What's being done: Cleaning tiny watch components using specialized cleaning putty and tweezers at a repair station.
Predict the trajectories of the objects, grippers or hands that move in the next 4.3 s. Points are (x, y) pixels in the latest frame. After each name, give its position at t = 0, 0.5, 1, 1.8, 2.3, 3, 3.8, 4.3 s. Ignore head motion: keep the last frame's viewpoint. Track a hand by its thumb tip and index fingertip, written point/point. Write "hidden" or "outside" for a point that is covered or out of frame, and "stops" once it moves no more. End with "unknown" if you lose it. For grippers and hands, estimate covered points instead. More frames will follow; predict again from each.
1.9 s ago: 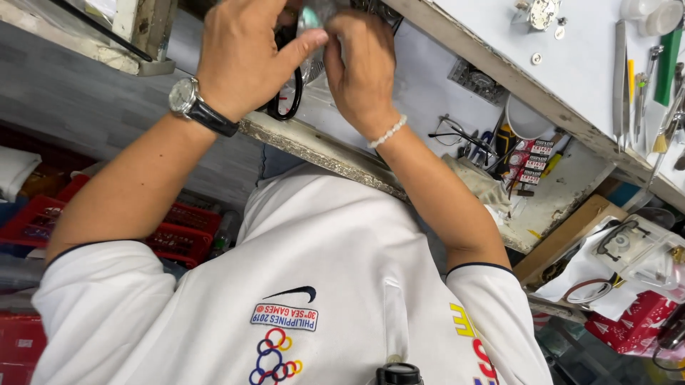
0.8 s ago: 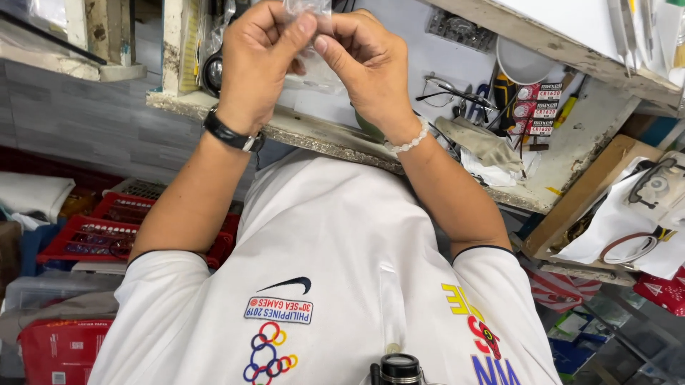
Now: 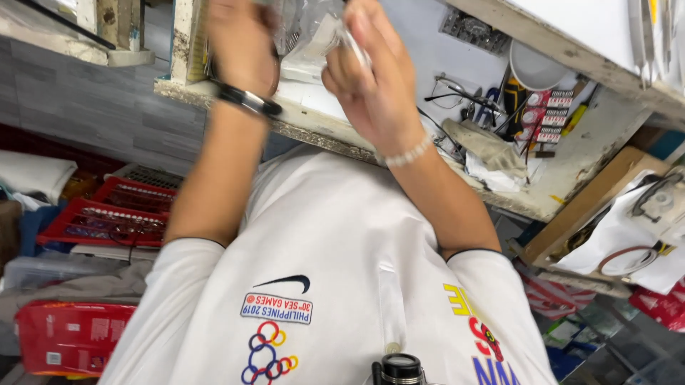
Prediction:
green cleaning putty: hidden (322, 6) outside (345, 25) (368, 24) (385, 38) (402, 57) (379, 56)
clear plastic bag: (280, 21) (326, 3) outside outside outside outside outside outside
left hand: outside/(262, 1) outside/(321, 1) outside (339, 4)/(335, 33) (366, 4)/(366, 10) (369, 19)/(358, 24) (279, 9)/outside (373, 43)/(366, 49)
right hand: (359, 26)/(353, 37) (332, 45)/(337, 21) (340, 13)/outside (362, 10)/(358, 19) (391, 21)/(396, 12) (379, 44)/(396, 53) (396, 64)/(422, 63) (382, 64)/(384, 42)

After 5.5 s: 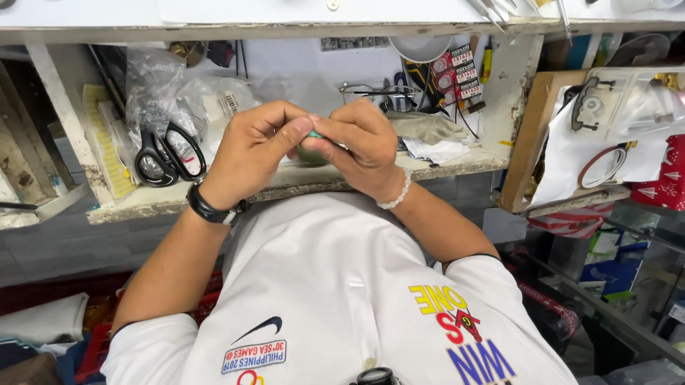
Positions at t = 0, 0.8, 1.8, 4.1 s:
green cleaning putty: (315, 134) (358, 91) hidden hidden
left hand: (307, 125)/(313, 133) (345, 90)/(350, 99) (315, 76)/(359, 59) (348, 125)/(344, 116)
right hand: (311, 143)/(313, 124) (370, 87)/(368, 77) outside/(436, 1) unknown

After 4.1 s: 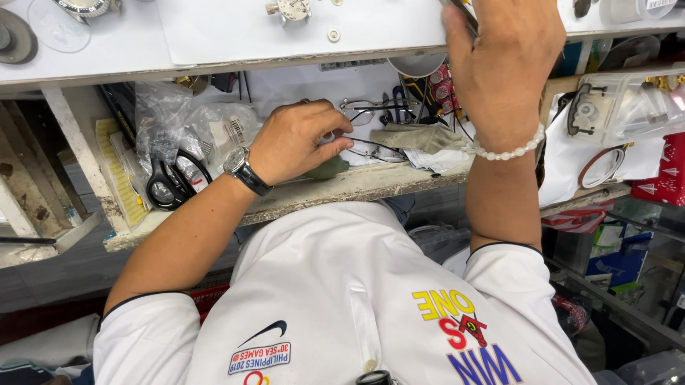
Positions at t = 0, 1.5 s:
small round watch barrel: (333, 35) (331, 60)
left hand: (349, 140)/(346, 132) (308, 84)/(333, 66)

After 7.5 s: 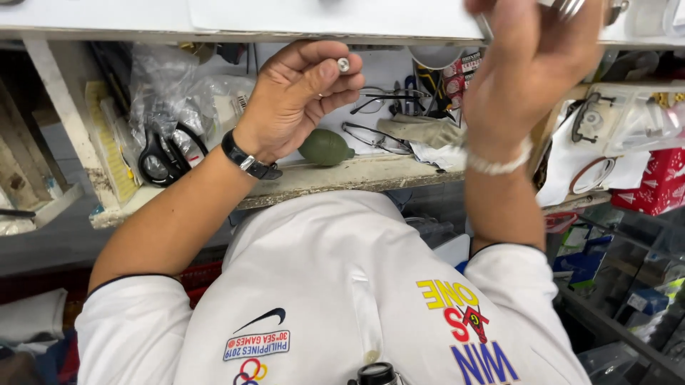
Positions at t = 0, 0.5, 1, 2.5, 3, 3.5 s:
silver precision screwdriver: hidden (388, 83) (387, 82) hidden (442, 66) (398, 89)
left hand: (332, 71)/(344, 53) (329, 68)/(342, 52) (331, 70)/(343, 52) (333, 76)/(344, 55) (338, 81)/(343, 60) (342, 87)/(341, 63)

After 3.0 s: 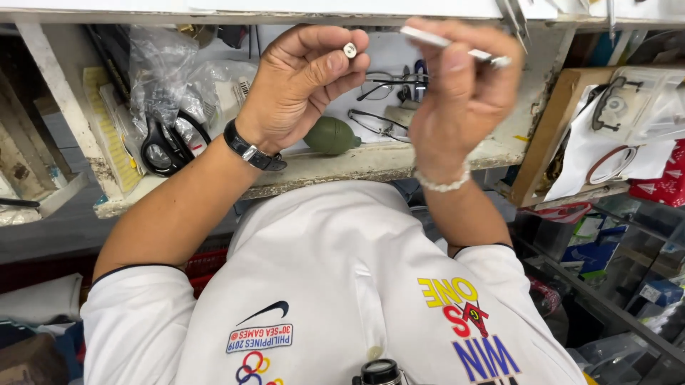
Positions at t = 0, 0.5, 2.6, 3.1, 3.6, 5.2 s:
silver precision screwdriver: (454, 46) (406, 72) hidden (417, 75) (402, 71) hidden
left hand: (342, 64)/(346, 40) (346, 70)/(345, 44) (343, 72)/(340, 51) (344, 73)/(341, 53) (342, 72)/(339, 52) (339, 65)/(342, 45)
right hand: (459, 44)/(463, 33) (410, 75)/(408, 63) unknown

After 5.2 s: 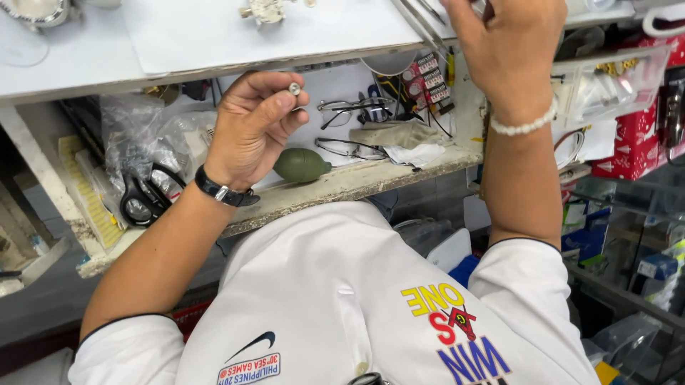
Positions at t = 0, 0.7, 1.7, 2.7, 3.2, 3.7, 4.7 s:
steel tweezers: (420, 26) (409, 62) (376, 92) (346, 145) (345, 147) (371, 140) (368, 147)
small round watch barrel: (294, 89) (297, 87) (308, 100) (295, 87) (295, 87) (301, 92) (303, 95)
thin silver barrel lid: (310, 2) (310, 2) (310, 2) (285, 87) (291, 87) (299, 91) (305, 94)
left hand: (289, 100)/(289, 83) (291, 99)/(295, 80) (303, 106)/(306, 89) (284, 93)/(296, 73) (286, 94)/(296, 74) (298, 97)/(295, 85) (300, 98)/(299, 88)
right hand: outside/(467, 14) (375, 42)/(389, 23) (354, 79)/(354, 68) (334, 136)/(328, 138) (332, 135)/(327, 139) (347, 199)/(355, 117) (362, 237)/(348, 157)

